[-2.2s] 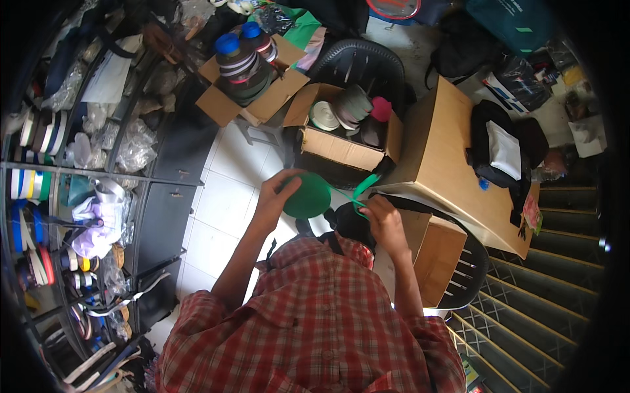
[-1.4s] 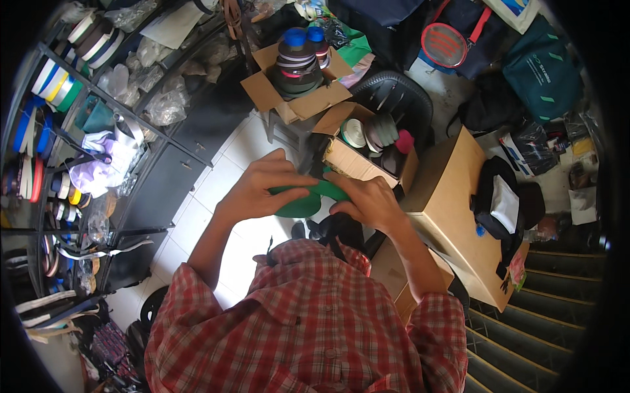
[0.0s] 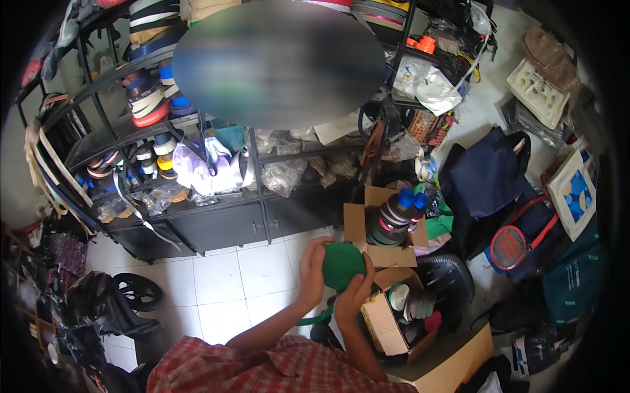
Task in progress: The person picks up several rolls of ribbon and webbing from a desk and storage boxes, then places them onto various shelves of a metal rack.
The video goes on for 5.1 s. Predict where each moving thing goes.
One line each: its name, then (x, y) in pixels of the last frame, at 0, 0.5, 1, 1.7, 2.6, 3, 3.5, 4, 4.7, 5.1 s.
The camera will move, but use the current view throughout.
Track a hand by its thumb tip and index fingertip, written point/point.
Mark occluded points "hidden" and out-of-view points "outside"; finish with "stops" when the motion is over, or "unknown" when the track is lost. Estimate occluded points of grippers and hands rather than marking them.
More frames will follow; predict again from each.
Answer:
green webbing roll: (344, 266) (365, 210) (335, 155) (285, 89) (267, 104) (262, 103) (257, 128) (262, 133) (258, 132) (255, 119)
left hand: (323, 247)/(332, 244) (347, 194)/(349, 189) (310, 145)/(318, 147) (285, 92)/(267, 78) (261, 80)/(268, 80) (242, 93)/(247, 90) (263, 136)/(244, 109) (262, 146)/(249, 113) (264, 147)/(249, 119) (261, 133)/(246, 106)
right hand: (363, 272)/(364, 254) (382, 213)/(384, 198) (347, 159)/(354, 142) (298, 76)/(295, 80) (278, 91)/(278, 82) (268, 99)/(274, 94) (268, 118)/(268, 116) (265, 131)/(269, 121) (264, 68)/(289, 43) (271, 68)/(290, 45)

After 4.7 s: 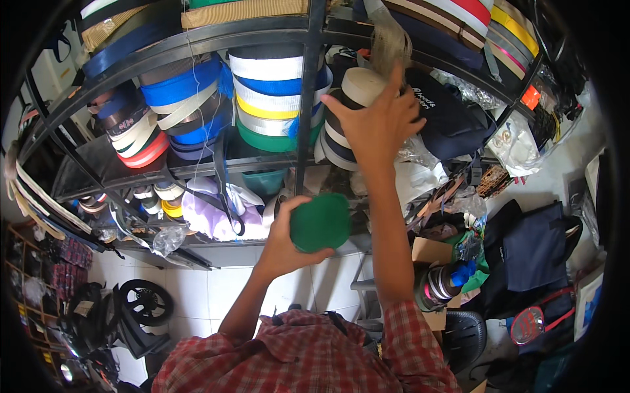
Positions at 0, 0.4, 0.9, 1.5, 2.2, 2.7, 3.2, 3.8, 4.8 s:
green webbing roll: (320, 223) (318, 206) (346, 145) (351, 127) (356, 110) (366, 105) stops
beige and dark brown webbing rolls: (364, 88) (366, 90) (379, 83) (377, 82) (370, 81) (387, 91) stops
large olive webbing roll: hidden hidden hidden hidden hidden hidden (465, 356) (446, 359) (465, 359)
left hand: (330, 252)/(307, 199) (328, 237)/(305, 182) (351, 174)/(332, 119) (380, 115)/(343, 58) (369, 110)/(341, 63) (349, 165)/(327, 127) (404, 310)/(407, 309) (436, 360)/(431, 360) (445, 349)/(442, 343)
right hand: (337, 99)/(395, 66) (349, 99)/(390, 65) (360, 91)/(402, 63) (358, 93)/(410, 61) (345, 96)/(405, 59) (374, 179)/(415, 154) (416, 339)/(424, 336) (438, 364)/(434, 370) (451, 364)/(453, 368)

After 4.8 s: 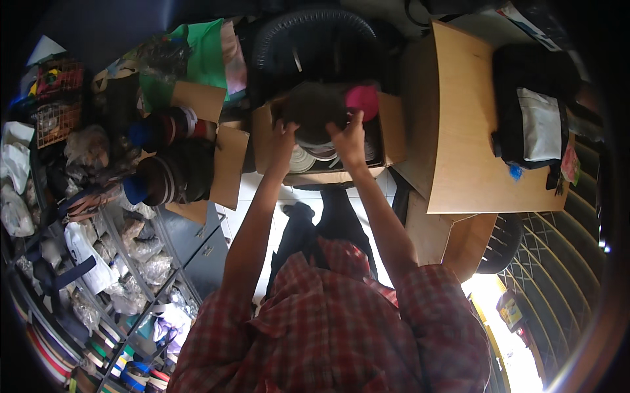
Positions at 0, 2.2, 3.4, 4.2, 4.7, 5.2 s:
large olive webbing roll: (315, 110) (201, 383) outside outside outside outside
left hand: (293, 126)/(288, 118) (205, 383)/(195, 375) (249, 386)/(238, 384) (256, 388)/(253, 381) outside/(283, 391) outside
right hand: (327, 124)/(344, 110) (267, 214)/(258, 196) (199, 386)/(183, 384) (268, 388)/(256, 381) outside outside

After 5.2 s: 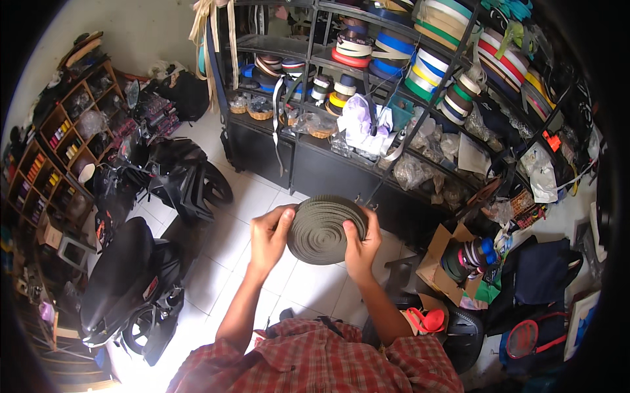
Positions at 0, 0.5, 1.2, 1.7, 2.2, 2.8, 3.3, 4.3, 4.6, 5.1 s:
large olive webbing roll: (326, 231) (314, 217) (362, 197) (386, 153) (374, 132) (332, 80) (336, 76) (337, 56) (319, 55) (322, 53)
left hand: (290, 209)/(294, 209) (267, 201)/(282, 201) (333, 171)/(340, 177) (360, 143)/(360, 140) (360, 117)/(358, 110) (308, 69)/(312, 67) (316, 72)/(314, 66) (327, 60)/(314, 55) (310, 58)/(299, 53) (310, 55)/(303, 53)
right hand: (345, 221)/(353, 208) (337, 223)/(344, 211) (392, 204)/(390, 197) (402, 165)/(403, 161) (388, 131)/(390, 128) (359, 87)/(359, 87) (358, 81)/(361, 83) (360, 63)/(359, 64) (341, 36)/(372, 25) (347, 36)/(373, 28)

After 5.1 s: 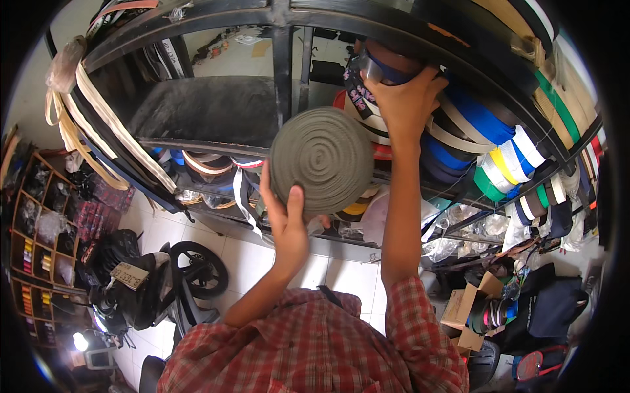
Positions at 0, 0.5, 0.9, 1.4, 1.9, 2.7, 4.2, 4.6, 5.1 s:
large olive webbing roll: (321, 160) (348, 115) (349, 111) (292, 141) (299, 40) (324, 52) (376, 76) (381, 84) (379, 88)
stack of brown and navy ribbon rolls: (389, 65) (399, 60) (382, 56) (386, 61) (381, 59) (392, 66) (414, 74) (409, 75) (406, 78)
left hand: (295, 186)/(270, 159) (326, 118)/(302, 97) (333, 108)/(301, 91) (248, 158)/(232, 130) (262, 33)/(262, 29) (301, 24)/(308, 33) (367, 79)/(372, 51) (379, 93)/(367, 47) (373, 65)/(370, 49)
right hand: (368, 75)/(432, 58) (373, 68)/(419, 37) (375, 72)/(416, 39) (380, 71)/(410, 42) (375, 74)/(402, 47) (381, 76)/(422, 43) (393, 64)/(402, 53) (384, 63)/(400, 50) (391, 80)/(440, 71)

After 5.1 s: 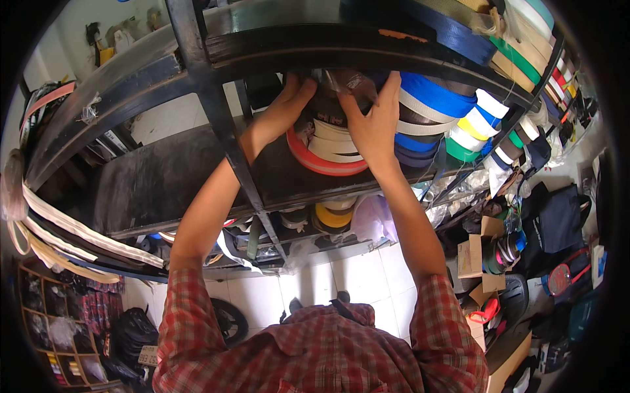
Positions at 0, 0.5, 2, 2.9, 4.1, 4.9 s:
olive webbing roll: hidden hidden (529, 327) (498, 316) (545, 319) (536, 325)
left hand: (314, 80)/(303, 61) (267, 93)/(270, 70) (501, 323)/(495, 330) (494, 310)/(487, 302) (526, 319)/(530, 316) (530, 316)/(527, 311)
right hand: (339, 91)/(386, 63) (361, 108)/(396, 77) (487, 357)/(488, 353) (492, 347)/(490, 345) (525, 324)/(524, 322) (529, 335)/(526, 332)

